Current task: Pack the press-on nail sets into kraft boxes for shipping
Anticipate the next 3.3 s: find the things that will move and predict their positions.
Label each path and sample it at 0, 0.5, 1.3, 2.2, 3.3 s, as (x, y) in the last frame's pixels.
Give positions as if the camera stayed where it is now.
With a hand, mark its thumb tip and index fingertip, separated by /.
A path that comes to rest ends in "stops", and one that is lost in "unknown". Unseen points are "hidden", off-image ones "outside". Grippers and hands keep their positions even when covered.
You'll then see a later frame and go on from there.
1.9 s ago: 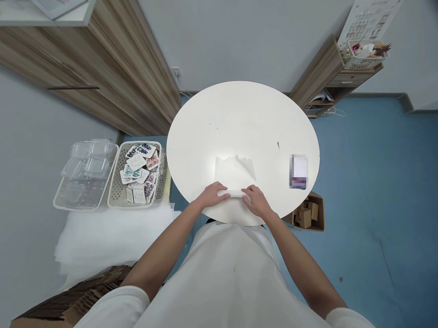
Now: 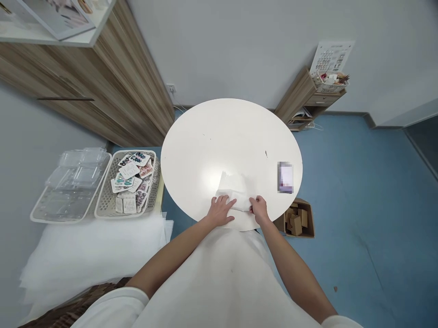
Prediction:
left hand: (233, 218)/(236, 201) (238, 223)/(244, 207) (226, 205)/(211, 203) (238, 210)/(239, 208) (239, 206)/(238, 195)
right hand: (250, 198)/(251, 201) (246, 204)/(243, 199) (244, 210)/(237, 196) (238, 203)/(233, 196) (240, 208)/(232, 195)

